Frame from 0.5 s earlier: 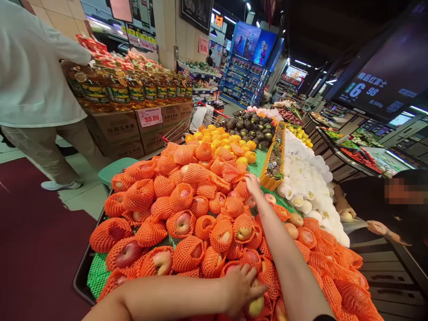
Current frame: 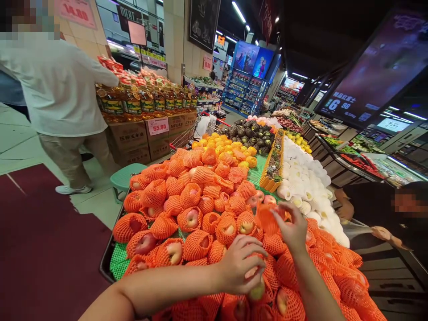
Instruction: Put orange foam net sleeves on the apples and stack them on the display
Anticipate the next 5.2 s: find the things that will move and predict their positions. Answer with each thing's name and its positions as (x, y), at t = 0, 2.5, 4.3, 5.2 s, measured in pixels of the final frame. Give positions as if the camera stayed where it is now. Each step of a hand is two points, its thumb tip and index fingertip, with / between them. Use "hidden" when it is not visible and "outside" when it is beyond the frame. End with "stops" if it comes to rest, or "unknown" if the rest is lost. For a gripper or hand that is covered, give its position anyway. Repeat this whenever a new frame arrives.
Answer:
yellow-green apple: (256, 287) hidden (238, 311) (238, 311)
orange foam net sleeve: (267, 217) hidden (237, 314) (237, 314)
pinkish-red apple: hidden hidden (276, 211) (258, 282)
left hand: (261, 274)/(268, 267) (258, 316)/(255, 298) (269, 224)/(278, 204) (245, 304)/(262, 275)

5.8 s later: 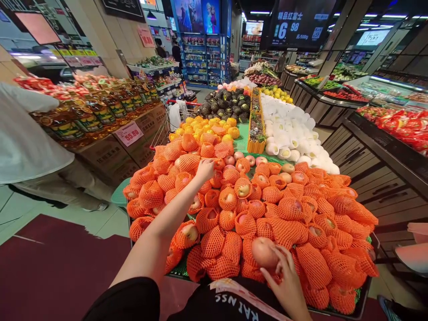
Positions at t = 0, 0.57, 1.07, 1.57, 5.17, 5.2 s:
pinkish-red apple: (265, 252) (267, 250) (272, 252) (272, 252) (303, 199) (300, 194)
orange foam net sleeve: (213, 174) (219, 212) (254, 252) (276, 290) (305, 202) (302, 197)
left hand: (217, 170)/(218, 167) (223, 219)/(219, 197) (253, 266)/(251, 223) (267, 274)/(262, 273) (180, 161)/(176, 162) (179, 160)/(176, 160)
right hand: (267, 265)/(272, 248) (266, 264)/(263, 237) (267, 266)/(268, 236) unknown

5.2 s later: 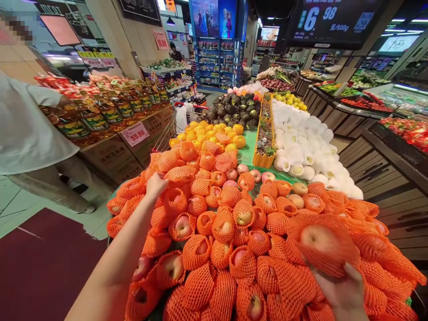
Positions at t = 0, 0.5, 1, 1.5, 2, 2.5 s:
pinkish-red apple: (320, 242) (252, 190) (253, 188) stops
orange foam net sleeve: (323, 246) (251, 191) (251, 190) (251, 189) (255, 189) (255, 189)
orange foam net sleeve: (226, 161) (226, 161) (226, 161) (227, 162) (229, 162) (253, 192)
left hand: (172, 174)/(168, 172) (227, 165)/(225, 159) (225, 145)/(225, 145) (227, 169)/(225, 163) (233, 170)/(225, 161) (251, 195)/(250, 189)
right hand: (339, 249)/(318, 231) (256, 201)/(249, 182) (255, 200)/(250, 181) (256, 200)/(251, 181) (257, 239)/(259, 214) outside

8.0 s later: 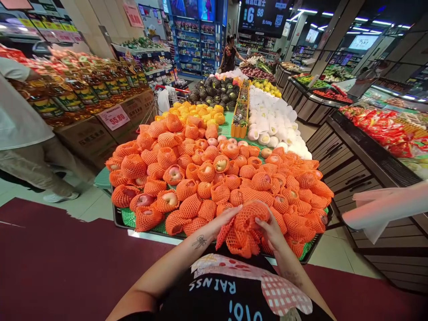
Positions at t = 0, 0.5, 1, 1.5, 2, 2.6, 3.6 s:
orange foam net sleeve: (250, 219) (258, 217) (255, 208) (261, 203) (255, 201) (225, 183) (226, 199)
yellow-pink apple: (255, 217) (261, 213) (256, 205) (264, 203) (258, 203) (260, 204) (262, 206)
left hand: (243, 208)/(246, 210) (239, 217)/(242, 216) (244, 204)/(238, 209) (241, 217)/(238, 217) (250, 206)/(247, 196) (209, 174)/(208, 177) (227, 187)/(228, 189)
right hand: (254, 218)/(256, 205) (266, 220)/(262, 210) (271, 210)/(258, 211) (273, 204)/(267, 200) (257, 209)/(264, 195) (259, 205)/(261, 197) (253, 212)/(263, 197)

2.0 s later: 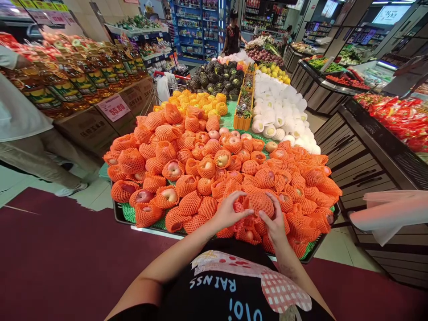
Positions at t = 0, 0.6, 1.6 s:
orange foam net sleeve: (257, 202) (226, 181) (227, 197)
left hand: (252, 208)/(248, 197) (209, 171)/(208, 174) (228, 184)/(229, 187)

